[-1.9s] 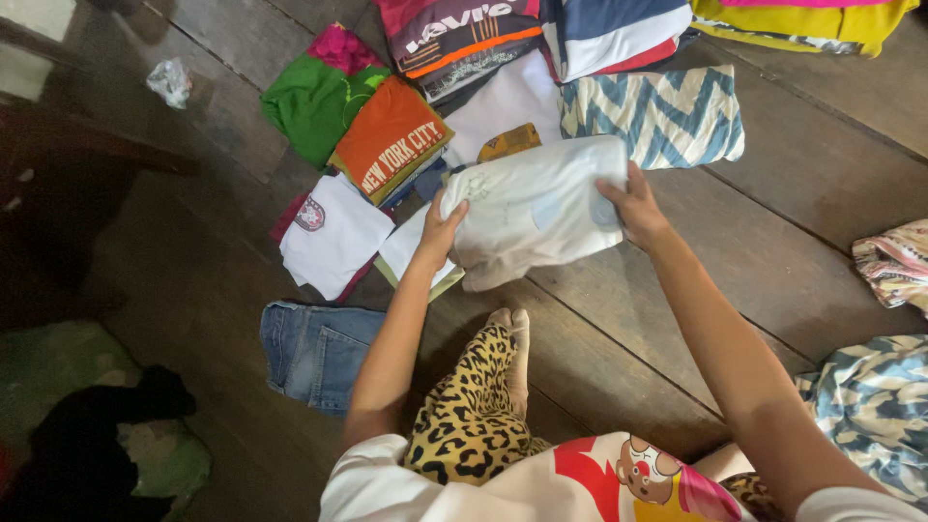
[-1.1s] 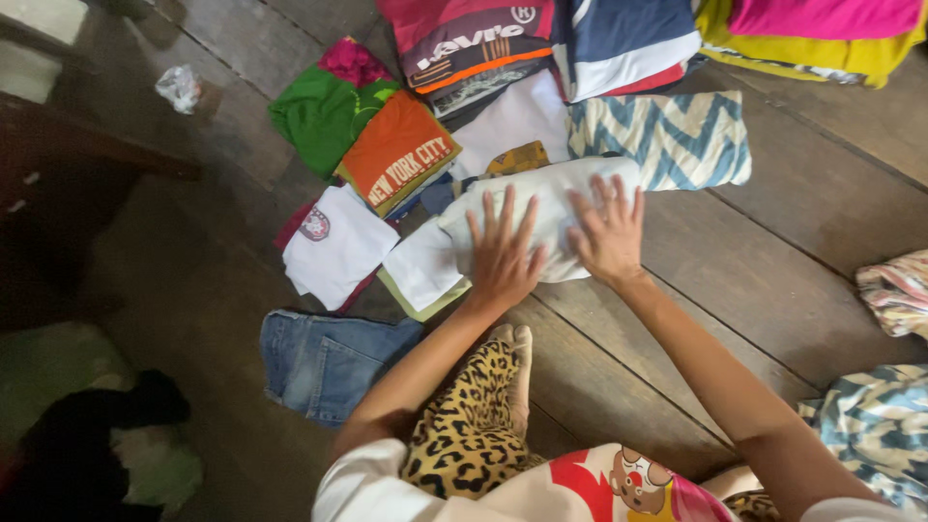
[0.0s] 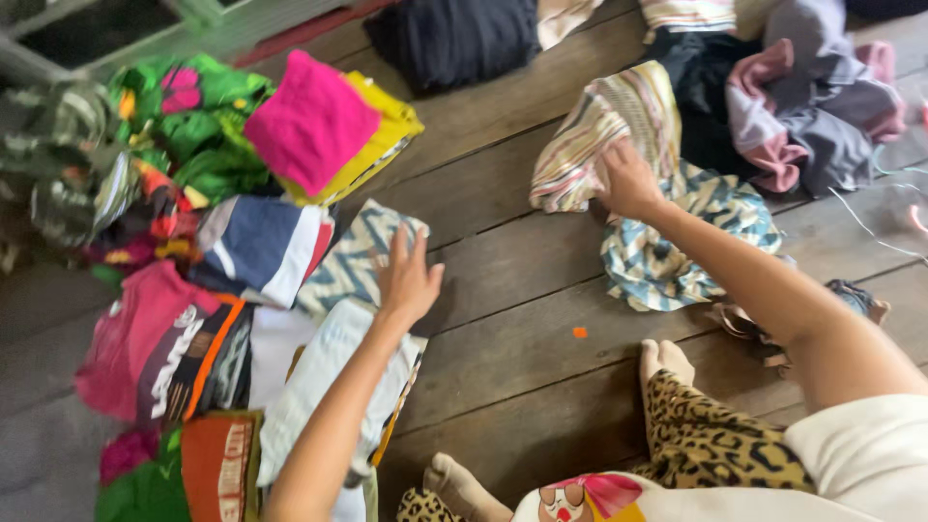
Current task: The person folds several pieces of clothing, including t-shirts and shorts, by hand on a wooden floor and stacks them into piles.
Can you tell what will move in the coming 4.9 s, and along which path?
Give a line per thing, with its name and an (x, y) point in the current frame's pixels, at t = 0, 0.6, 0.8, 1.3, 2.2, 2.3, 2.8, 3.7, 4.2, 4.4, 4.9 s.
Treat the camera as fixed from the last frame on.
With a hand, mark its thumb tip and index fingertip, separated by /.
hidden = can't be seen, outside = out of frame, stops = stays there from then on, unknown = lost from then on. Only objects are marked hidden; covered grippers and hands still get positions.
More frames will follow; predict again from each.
cream multicolor striped garment: (606, 138) (610, 134) (568, 184) (550, 189) (548, 207) (544, 198) (534, 184) (500, 203) (512, 183) (512, 178) (498, 190)
left hand: (441, 268)/(420, 228) (537, 172)/(540, 175) (489, 219)/(490, 214) (494, 206)/(503, 195) (505, 196)/(477, 192) (509, 192)/(488, 192) (488, 210)/(476, 188) (466, 280)/(463, 272) (466, 273)/(426, 279) (462, 270)/(427, 264) (460, 257)/(452, 258)
right hand: (597, 198)/(591, 160) (642, 127)/(642, 114) (620, 174)/(612, 165) (590, 164)/(595, 157) (570, 192)/(567, 160) (570, 184)/(562, 157) (585, 174)/(586, 152) (534, 169)/(521, 163) (552, 151)/(570, 107) (556, 154)/(565, 135) (502, 277)/(484, 261)

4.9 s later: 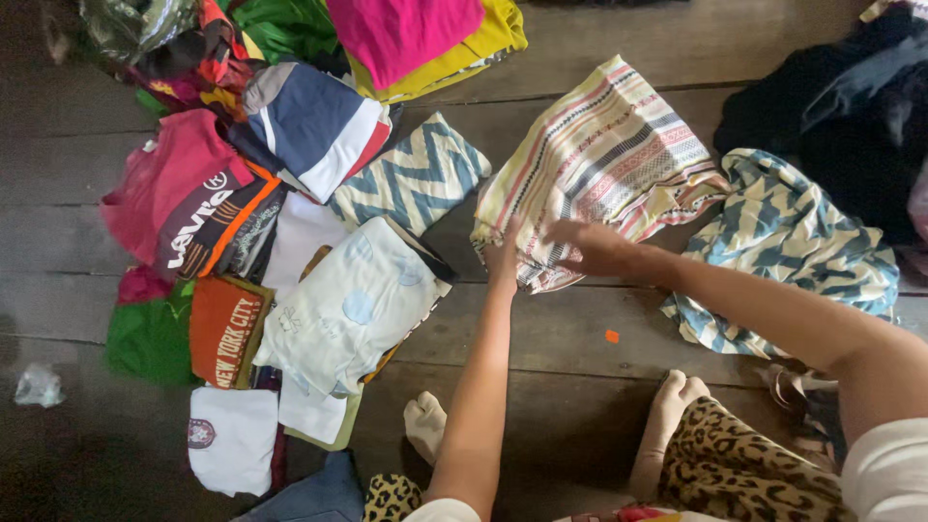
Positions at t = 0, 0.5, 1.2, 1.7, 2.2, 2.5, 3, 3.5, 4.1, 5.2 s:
cream multicolor striped garment: (594, 171) (577, 177) (554, 212) (478, 268) (331, 198) (367, 169) (392, 152) (392, 153) (372, 148) (560, 136)
left hand: (516, 222)/(506, 217) (491, 245)/(479, 234) (512, 249)/(494, 254) (494, 258)/(486, 244) (418, 175)/(382, 133) (414, 219)/(364, 170) (411, 202)/(379, 150) (389, 195)/(389, 187) (463, 207)/(434, 159) (666, 230)/(653, 188)
right hand: (557, 265)/(544, 241) (654, 139)/(665, 117) (585, 204)/(606, 175) (528, 232)/(529, 202) (454, 192)/(445, 178) (462, 189)/(482, 189) (504, 165)/(510, 147) (510, 132)/(514, 135) (465, 207)/(447, 159) (686, 223)/(682, 180)

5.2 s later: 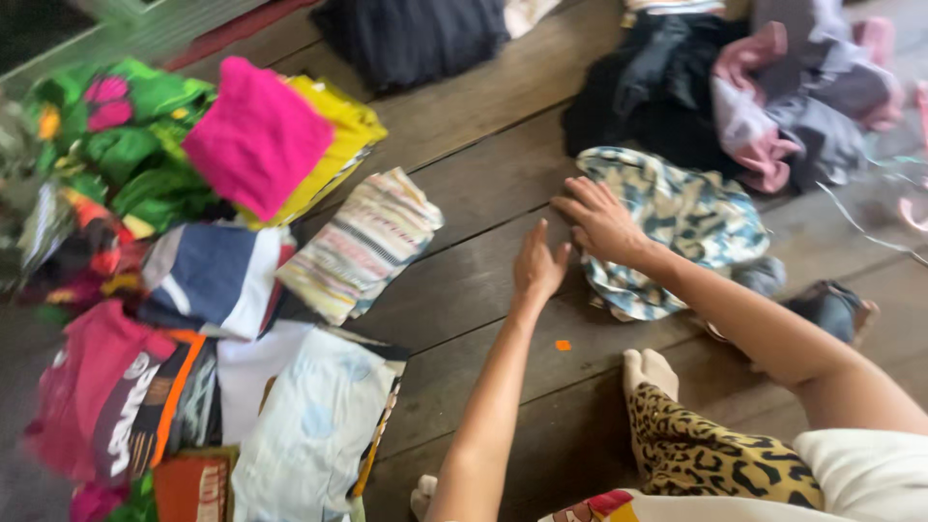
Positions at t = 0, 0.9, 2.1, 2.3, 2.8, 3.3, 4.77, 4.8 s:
blue and cream chevron garment: (674, 229) (523, 219) (491, 232) (521, 202) (504, 224) (494, 204) (513, 139) (511, 141)
left hand: (566, 248)/(540, 218) (454, 219)/(418, 211) (351, 302)/(343, 256) (394, 249)/(424, 219) (467, 315)/(467, 298) (384, 232)/(424, 213) (501, 265)/(489, 267) (498, 262)/(490, 265)
right hand: (577, 236)/(556, 204) (595, 164)/(586, 168) (599, 163)/(568, 134) (599, 211)/(559, 188) (590, 224)/(576, 218) (571, 151)/(582, 151) (626, 206)/(631, 179) (628, 201)/(632, 183)

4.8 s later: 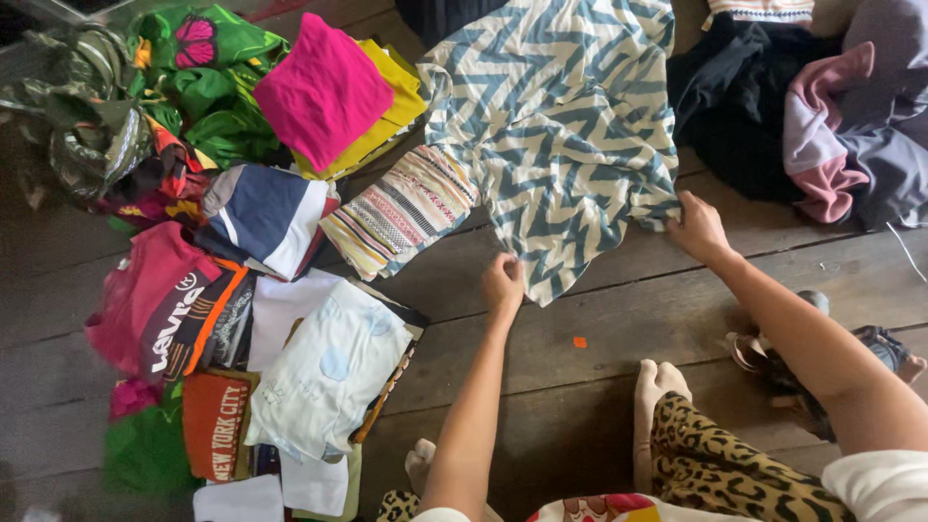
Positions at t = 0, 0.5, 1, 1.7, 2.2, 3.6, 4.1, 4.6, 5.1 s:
blue and cream chevron garment: (555, 141) (590, 158) (507, 74) (525, 240) (534, 183) (495, 181) (540, 173) (544, 244) (551, 257)
left hand: (524, 262)/(514, 264) (450, 333)/(439, 263) (113, 78)/(84, 33) (373, 341)/(381, 330) (406, 138)/(399, 139) (369, 262)/(364, 256) (408, 246)/(403, 255) (526, 269)/(524, 255) (531, 290)/(510, 276)
right hand: (668, 218)/(675, 200) (901, 116)/(903, 101) outside (738, 280)/(732, 276) (609, 93)/(620, 89) (634, 173)/(646, 152) (700, 144)/(699, 124) (605, 259)/(590, 235) (610, 240)/(620, 220)

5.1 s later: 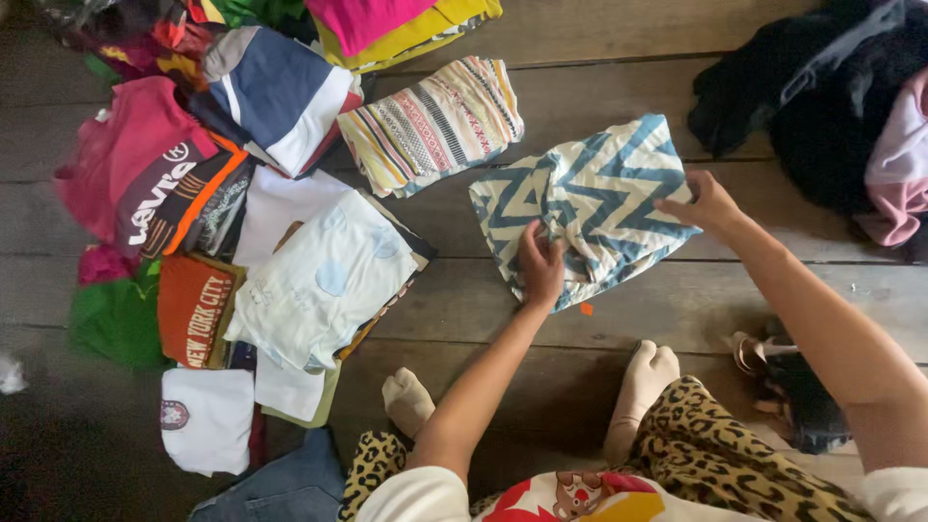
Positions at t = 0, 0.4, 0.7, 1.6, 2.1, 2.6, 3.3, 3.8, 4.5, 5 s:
blue and cream chevron garment: (587, 210) (509, 235) (540, 249) (415, 133) (415, 136) (427, 128) stops
small cream multicolor striped garment: outside outside outside outside outside outside outside outside (702, 173) (645, 165)
black long-sleeved graphic shirt: (798, 99) (798, 99) (798, 99) (798, 99) (798, 99) (798, 99) (798, 99) (827, 71) (807, 84) (807, 84)
left hand: (558, 240)/(538, 222) (477, 248)/(467, 241) (559, 269)/(532, 267) (446, 142)/(417, 110) (438, 148)/(408, 119) (420, 135)/(395, 114) (779, 129)/(796, 68) (741, 113)/(785, 66) (681, 140)/(667, 48) (568, 216)/(577, 192)
right hand: (656, 206)/(670, 187) (517, 265)/(508, 228) (538, 217)/(534, 166) (481, 133)/(491, 90) (444, 172)/(431, 132) (601, 205)/(605, 168) (856, 83)/(874, 67) outside (751, 148)/(745, 113) (673, 243)/(643, 222)

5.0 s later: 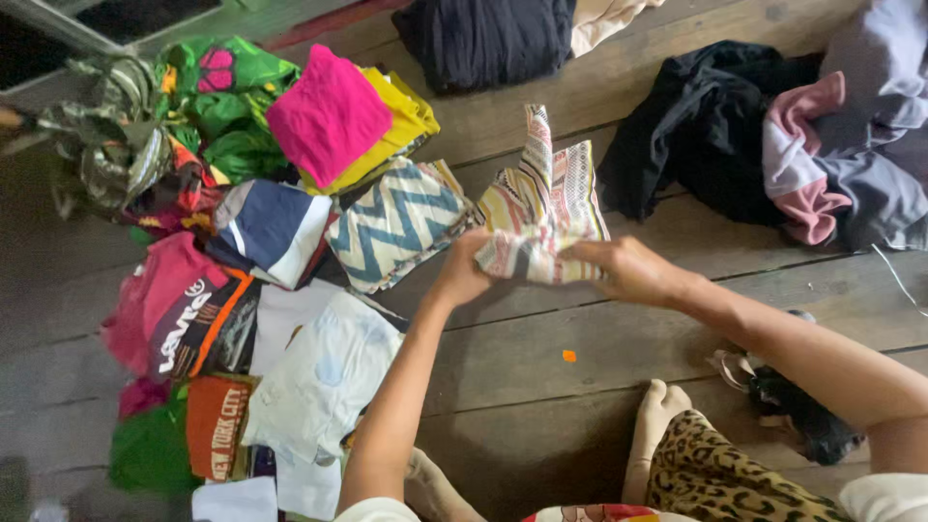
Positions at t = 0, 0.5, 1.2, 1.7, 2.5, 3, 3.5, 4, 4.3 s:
small cream multicolor striped garment: (542, 215) (506, 239) (357, 238) (381, 224) (319, 473) stops
black long-sleeved graphic shirt: (696, 128) (696, 128) (696, 128) (696, 128) (622, 184) (534, 255) (499, 240) (459, 224) (490, 229)
left hand: (505, 270)/(507, 248) (469, 247)/(441, 238) (341, 244)/(335, 237) (390, 241)/(359, 224) (567, 208)/(574, 206) (430, 216)/(390, 163) (405, 256)/(422, 222) (250, 245)/(222, 229) (495, 335)/(457, 284)
right hand: (593, 273)/(563, 261) (547, 213)/(550, 178) (409, 199)/(426, 191) (417, 236)/(407, 207) (546, 268)/(524, 236) (602, 248)/(594, 232) (650, 219)/(641, 182) (591, 171)/(566, 133) (520, 184)/(488, 143)

